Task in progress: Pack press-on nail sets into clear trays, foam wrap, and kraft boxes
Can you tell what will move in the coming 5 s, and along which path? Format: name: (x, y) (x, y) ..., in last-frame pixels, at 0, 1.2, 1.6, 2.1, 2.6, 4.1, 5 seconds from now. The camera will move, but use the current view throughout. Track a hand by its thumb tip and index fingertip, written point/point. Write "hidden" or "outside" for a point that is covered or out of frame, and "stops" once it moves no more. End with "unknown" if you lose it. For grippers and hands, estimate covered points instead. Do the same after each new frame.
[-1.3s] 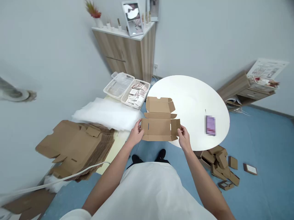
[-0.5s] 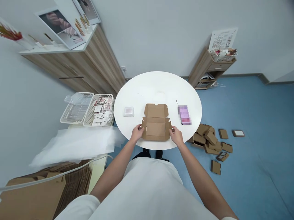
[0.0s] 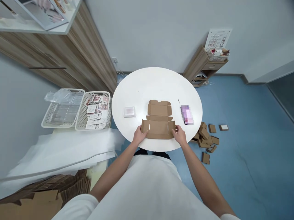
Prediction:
left hand: (147, 132)/(143, 126) (151, 133)/(144, 133) (151, 134)/(142, 132) (151, 133)/(144, 131) (149, 135)/(144, 133) (148, 132)/(148, 129) (156, 138)/(154, 122)
right hand: (174, 131)/(175, 126) (172, 119)/(167, 115) (170, 124)/(168, 118) (163, 132)/(164, 118) (164, 137)/(163, 119) (163, 139)/(160, 122) (164, 138)/(162, 121)

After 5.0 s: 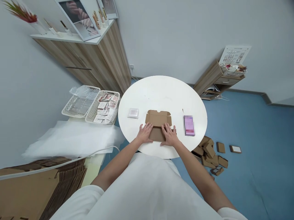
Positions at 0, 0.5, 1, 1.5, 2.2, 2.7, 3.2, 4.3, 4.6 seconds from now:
foam-wrapped nail tray: (133, 113) (133, 113) (133, 113) (133, 113) (133, 113) (133, 113) (133, 113) (146, 119) (162, 125)
left hand: (152, 142)/(154, 126) (153, 141)/(154, 126) (154, 142)/(154, 126) (151, 136)/(146, 126) (150, 134)/(151, 132) (147, 130)/(145, 129) (128, 115)/(125, 115) (144, 123)/(143, 120) (159, 129)/(158, 126)
right hand: (161, 144)/(162, 126) (174, 134)/(173, 132) (167, 133)/(168, 130) (167, 134)/(168, 132) (168, 133)/(171, 132) (167, 134)/(173, 129) (138, 118)/(141, 117) (152, 125)/(153, 121) (167, 131)/(166, 127)

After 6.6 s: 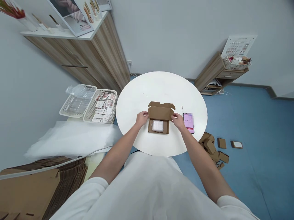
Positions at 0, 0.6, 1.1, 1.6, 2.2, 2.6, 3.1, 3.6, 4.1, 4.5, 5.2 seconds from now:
kraft cardboard mailer box: (160, 119) (159, 120) (159, 125) (158, 129) (158, 131) (158, 131) (158, 129) (157, 130) (157, 130) (158, 126) (159, 123)
left hand: (148, 116)/(149, 114) (148, 118)/(148, 113) (149, 123)/(150, 117) (145, 120)/(149, 122) (149, 123)/(149, 125) (149, 124)/(148, 125) (149, 128)/(150, 125) (149, 131)/(148, 129) (147, 132)/(149, 128) (148, 127)/(148, 124) (147, 125)/(151, 121)
right hand: (172, 116)/(171, 115) (170, 119)/(170, 113) (170, 126)/(169, 119) (173, 125)/(169, 123) (171, 127)/(169, 127) (170, 126)/(168, 126) (168, 130)/(168, 125) (166, 133)/(168, 129) (168, 137)/(167, 131) (169, 130)/(169, 126) (171, 126)/(170, 121)

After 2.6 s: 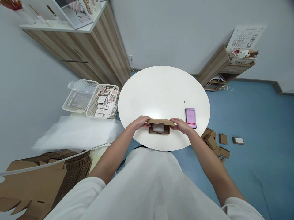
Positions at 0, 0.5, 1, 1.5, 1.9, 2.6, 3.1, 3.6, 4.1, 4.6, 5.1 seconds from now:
kraft cardboard mailer box: (160, 126) (160, 124) (159, 125) (159, 125) (160, 121) (161, 118) (161, 117) (161, 120) stops
left hand: (151, 119)/(150, 120) (151, 123)/(152, 121) (151, 126)/(150, 124) (149, 127)/(151, 123) (150, 122)/(150, 119) (149, 120)/(153, 116) (150, 117)/(151, 119) (152, 126)/(152, 114) (153, 124)/(153, 117) (154, 123)/(154, 117) (152, 123)/(150, 116)
right hand: (172, 121)/(170, 121) (171, 125)/(170, 120) (168, 128)/(170, 124) (169, 132)/(169, 126) (171, 125)/(171, 121) (173, 121)/(172, 116) (172, 118)/(173, 118) (172, 121)/(173, 121) stops

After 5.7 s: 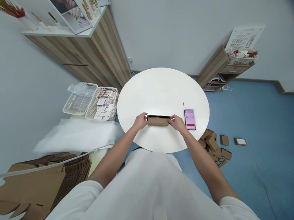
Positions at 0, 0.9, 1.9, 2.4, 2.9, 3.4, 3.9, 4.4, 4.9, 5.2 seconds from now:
kraft cardboard mailer box: (158, 120) (158, 121) (158, 126) (156, 129) (156, 131) (163, 134) (194, 140) (226, 148) (216, 144) (216, 144)
left hand: (148, 123)/(148, 115) (148, 117)/(148, 117) (148, 122)/(147, 124) (152, 130)/(150, 128) (153, 134)/(148, 127) (157, 136)/(155, 128) (204, 141)/(204, 130) (255, 153)/(250, 140) (240, 148)/(235, 142) (212, 137)/(207, 130)
right hand: (169, 121)/(170, 121) (169, 118)/(167, 118) (169, 124)/(168, 126) (168, 130)/(168, 127) (170, 133)/(171, 129) (175, 142)/(178, 136) (222, 155)/(226, 152) (265, 164)/(274, 166) (251, 163)/(250, 159) (228, 142)/(226, 137)

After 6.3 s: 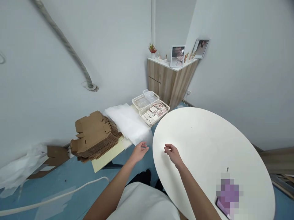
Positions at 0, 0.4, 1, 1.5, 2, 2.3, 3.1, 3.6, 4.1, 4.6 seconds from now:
press-on nail card: (153, 110) (153, 110) (153, 110) (153, 111) (154, 112) (155, 115) (176, 145) (174, 145) (170, 138) (168, 133)
left hand: (149, 147)/(147, 144) (148, 129)/(147, 127) (151, 113)/(151, 111) (151, 112)/(151, 110) (152, 113)/(152, 113) (153, 114)/(153, 113) (173, 143)/(172, 145) (171, 142)/(171, 144) (167, 135)/(168, 136) (165, 131)/(166, 131)
right hand: (166, 149)/(165, 146) (156, 132)/(155, 130) (154, 113)/(156, 111) (155, 112)/(156, 111) (153, 116)/(155, 112) (158, 117)/(157, 114) (181, 148)/(182, 145) (182, 143)/(179, 143) (176, 136)/(176, 138) (171, 136)/(174, 135)

